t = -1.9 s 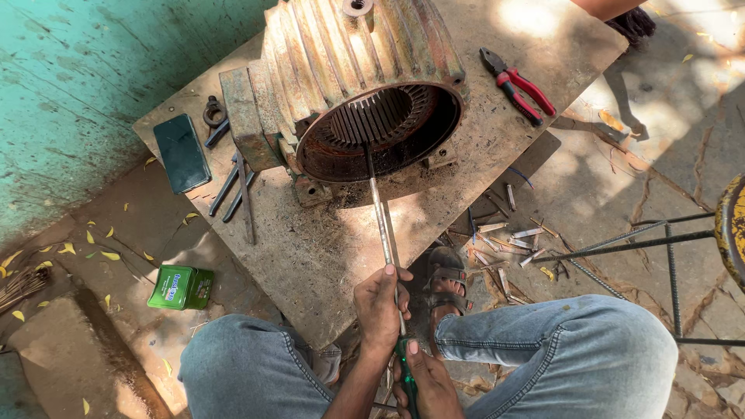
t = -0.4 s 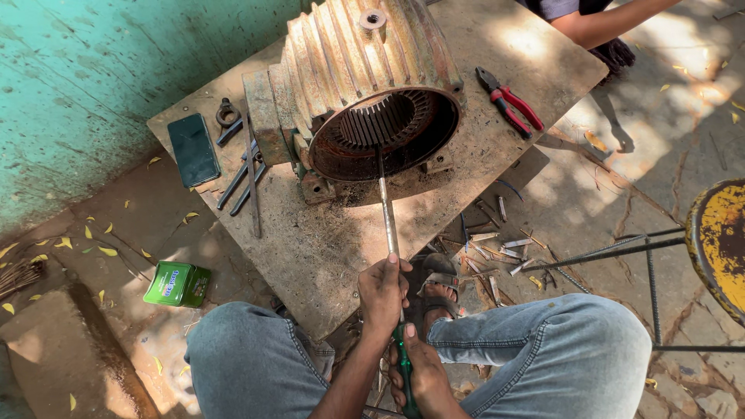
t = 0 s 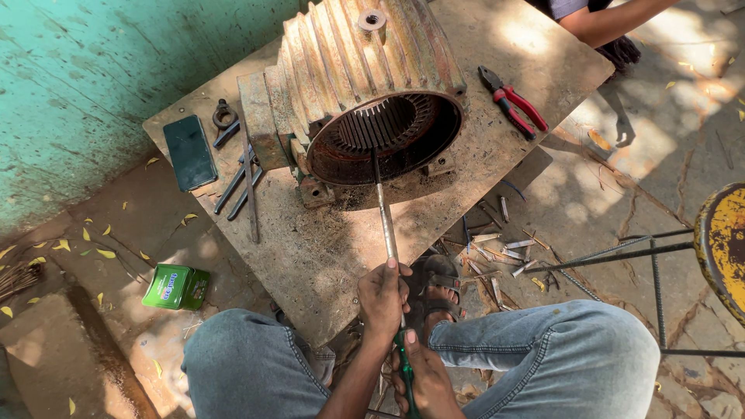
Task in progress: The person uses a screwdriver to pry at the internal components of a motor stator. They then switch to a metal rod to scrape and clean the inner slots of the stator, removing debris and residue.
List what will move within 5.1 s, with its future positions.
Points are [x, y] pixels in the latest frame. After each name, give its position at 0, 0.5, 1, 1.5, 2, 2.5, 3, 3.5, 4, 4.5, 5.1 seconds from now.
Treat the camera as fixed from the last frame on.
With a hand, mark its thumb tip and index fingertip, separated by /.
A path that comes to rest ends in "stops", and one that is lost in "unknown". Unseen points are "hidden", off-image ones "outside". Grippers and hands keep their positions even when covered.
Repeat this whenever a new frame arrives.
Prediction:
long green-handled screwdriver: [395, 283] [402, 285] [401, 270] [399, 270] [403, 271] [401, 270] [404, 282] [410, 282] [415, 278] [447, 277] [426, 280]
left hand: [391, 260]/[409, 276] [392, 257]/[412, 270] [398, 254]/[416, 268] [397, 253]/[413, 268] [401, 256]/[417, 272] [398, 255]/[416, 271] [399, 253]/[415, 270] [407, 252]/[421, 270] [407, 248]/[425, 264] [434, 248]/[454, 249] [426, 254]/[439, 267]
right hand: [414, 333]/[396, 368] [430, 320]/[422, 363] [422, 321]/[411, 352] [423, 320]/[410, 352] [425, 327]/[408, 361] [427, 325]/[411, 364] [424, 322]/[408, 359] [430, 323]/[410, 357] [429, 326]/[417, 349] [483, 308]/[473, 348] [453, 319]/[434, 356]

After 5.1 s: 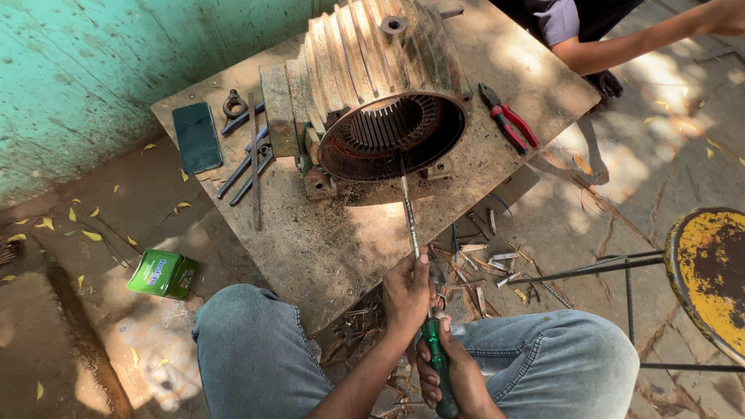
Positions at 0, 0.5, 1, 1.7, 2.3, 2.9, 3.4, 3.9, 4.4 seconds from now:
left hand: [426, 256]/[436, 271] [426, 261]/[430, 249] [426, 260]/[428, 250] [423, 252]/[428, 245] [431, 249]/[443, 252] [424, 248]/[441, 250] [422, 251]/[442, 257] [423, 257]/[438, 266] [418, 252]/[435, 261]
right hand: [448, 321]/[427, 356] [454, 320]/[431, 358] [450, 320]/[429, 358] [445, 315]/[426, 350] [447, 317]/[431, 344] [457, 320]/[434, 342] [440, 327]/[427, 354] [442, 330]/[423, 358] [444, 330]/[425, 349]

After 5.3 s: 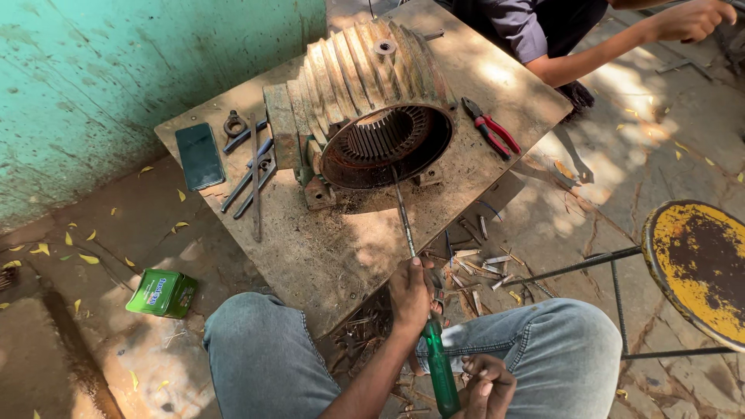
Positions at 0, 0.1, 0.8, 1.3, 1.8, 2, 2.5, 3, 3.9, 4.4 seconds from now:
long green-handled screwdriver: [421, 289] [419, 290] [417, 286] [412, 282] [410, 280] [408, 277] [404, 274] [425, 260] [447, 249] [447, 255]
left hand: [416, 259]/[432, 268] [414, 258]/[430, 267] [412, 260]/[425, 267] [407, 259]/[424, 269] [405, 261]/[422, 271] [406, 260]/[422, 270] [407, 259]/[421, 269] [436, 253]/[441, 256] [448, 227]/[456, 225] [447, 232]/[459, 235]
right hand: [487, 380]/[486, 374] [484, 376]/[484, 375] [475, 367]/[474, 364] [480, 368]/[477, 363] [478, 371]/[474, 362] [471, 371]/[471, 360] [450, 369]/[460, 351] [451, 353]/[435, 344] [481, 321]/[448, 326] [481, 313]/[462, 350]

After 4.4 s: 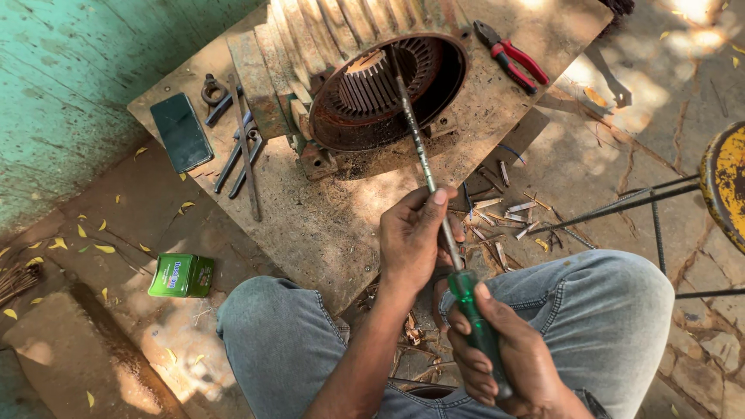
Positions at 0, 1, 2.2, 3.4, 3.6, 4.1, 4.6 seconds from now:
long green-handled screwdriver: [443, 221] [423, 238] [428, 232] [433, 212] [435, 211] [479, 235] [449, 259]
left hand: [441, 195]/[457, 196] [430, 225]/[428, 205] [439, 229]/[428, 200] [436, 207]/[438, 177] [437, 201]/[439, 172] [441, 157]/[461, 134] [420, 190]/[438, 166]
right hand: [486, 285]/[465, 328] [457, 319]/[421, 331] [453, 321]/[426, 316] [465, 342]/[476, 294] [473, 345]/[480, 293] [625, 405]/[587, 293] outside/[520, 331]

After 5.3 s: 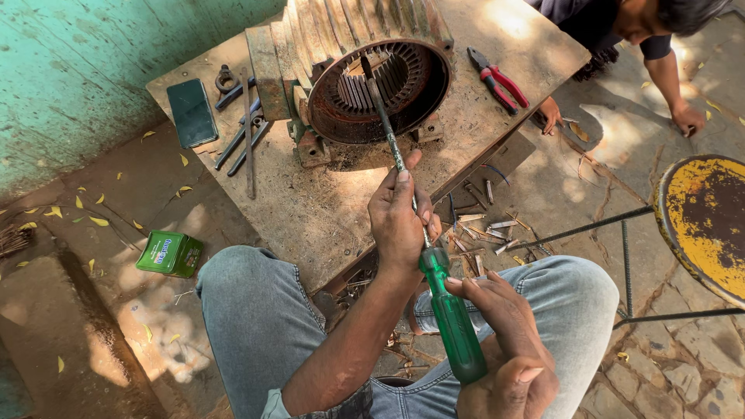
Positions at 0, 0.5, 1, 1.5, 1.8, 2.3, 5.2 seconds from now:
long green-handled screwdriver: [420, 221] [416, 214] [417, 217] [408, 232] [352, 277] [254, 178] hidden
left hand: [404, 173]/[422, 155] [400, 169]/[418, 151] [402, 170]/[417, 154] [394, 197]/[408, 183] [334, 247]/[345, 235] [259, 145]/[254, 133] [511, 269]/[499, 237]
right hand: [535, 364]/[469, 287] [501, 358]/[454, 291] [510, 362]/[449, 288] [517, 347]/[462, 294] [555, 322]/[509, 279] [394, 156]/[384, 141] unknown

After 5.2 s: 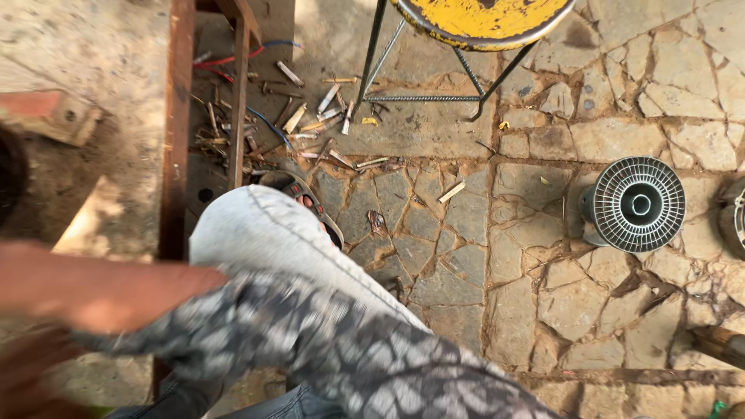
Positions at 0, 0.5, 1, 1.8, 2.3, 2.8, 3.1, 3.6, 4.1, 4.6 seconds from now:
ribbed motor stator housing: [17, 145] [17, 145] [17, 145] outside outside outside outside outside [14, 104] [13, 116]
left hand: [276, 269]/[244, 234] [302, 369]/[303, 358] outside outside outside outside outside outside outside outside

